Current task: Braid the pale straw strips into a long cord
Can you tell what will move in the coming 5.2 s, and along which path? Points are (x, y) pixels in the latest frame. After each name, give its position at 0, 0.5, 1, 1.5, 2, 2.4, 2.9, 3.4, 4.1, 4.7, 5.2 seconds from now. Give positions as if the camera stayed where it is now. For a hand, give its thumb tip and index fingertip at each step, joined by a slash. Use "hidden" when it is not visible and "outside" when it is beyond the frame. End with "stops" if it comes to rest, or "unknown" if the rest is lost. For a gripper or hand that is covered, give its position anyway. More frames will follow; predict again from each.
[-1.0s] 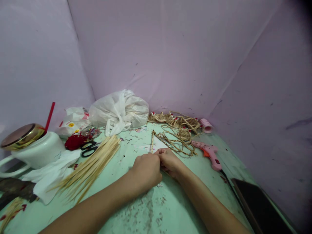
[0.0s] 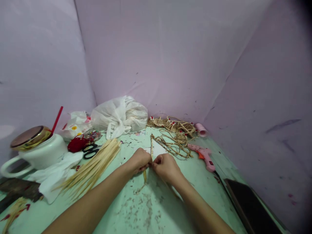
right hand: (155, 165)/(153, 168) (168, 179)/(164, 181) (170, 186)/(166, 188) (170, 188)/(165, 188) (170, 190)/(165, 188) (171, 191)/(166, 188) unknown

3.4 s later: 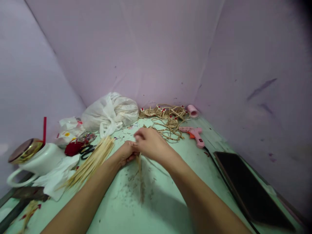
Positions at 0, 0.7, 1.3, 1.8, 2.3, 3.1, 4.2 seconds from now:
pale straw strip: hidden hidden hidden (99, 164) (101, 163) (118, 171) (150, 172)
right hand: (138, 144)/(137, 146) (142, 151)/(143, 153) (140, 151)/(142, 154) (141, 151)/(142, 154) (140, 151)/(143, 154) (140, 151)/(142, 153) (141, 148)/(143, 149)

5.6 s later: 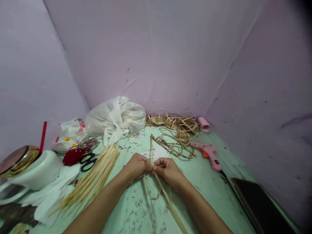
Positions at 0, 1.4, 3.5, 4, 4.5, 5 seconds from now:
braided straw cord with loose ends: (152, 166) (150, 166) (151, 170) (149, 170) (150, 174) (150, 163)
pale straw strip: (170, 203) (171, 192) hidden hidden hidden hidden
right hand: (152, 169)/(154, 168) (152, 169)/(152, 173) (156, 178)/(154, 180) (157, 164)/(154, 167) (151, 174)/(154, 177) (154, 176)/(155, 176)

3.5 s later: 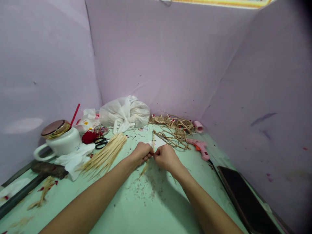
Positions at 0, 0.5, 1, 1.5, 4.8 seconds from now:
braided straw cord with loose ends: (153, 151) (151, 151) (152, 154) (153, 145) (150, 153)
right hand: (156, 157)/(155, 160) (158, 147)/(156, 149) (153, 155)/(155, 157) (155, 156)/(156, 156) (144, 139)/(144, 135)

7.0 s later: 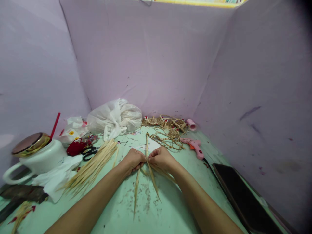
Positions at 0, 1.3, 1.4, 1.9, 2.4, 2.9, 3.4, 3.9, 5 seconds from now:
pale straw strip: (163, 174) (133, 197) (133, 197) (134, 201) (135, 202) (143, 204) (149, 203) hidden hidden
left hand: (147, 160)/(144, 164) (148, 159)/(147, 162) (148, 159)/(146, 162) (147, 158)/(144, 160) (146, 159)/(145, 162) (141, 162)/(140, 165) (150, 161)/(147, 165) (148, 161)/(149, 162) (146, 156)/(146, 158)

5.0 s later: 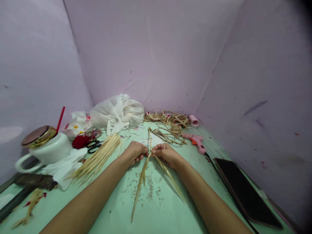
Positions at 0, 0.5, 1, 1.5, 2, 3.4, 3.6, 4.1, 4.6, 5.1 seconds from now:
left hand: (148, 150)/(148, 152) (153, 151)/(151, 154) (153, 152)/(153, 155) (153, 154)/(152, 156) (151, 155)/(149, 157) (150, 154)/(148, 155) (148, 156)/(148, 156) (145, 160)/(144, 164) (147, 149)/(147, 155) (149, 158)/(146, 158)

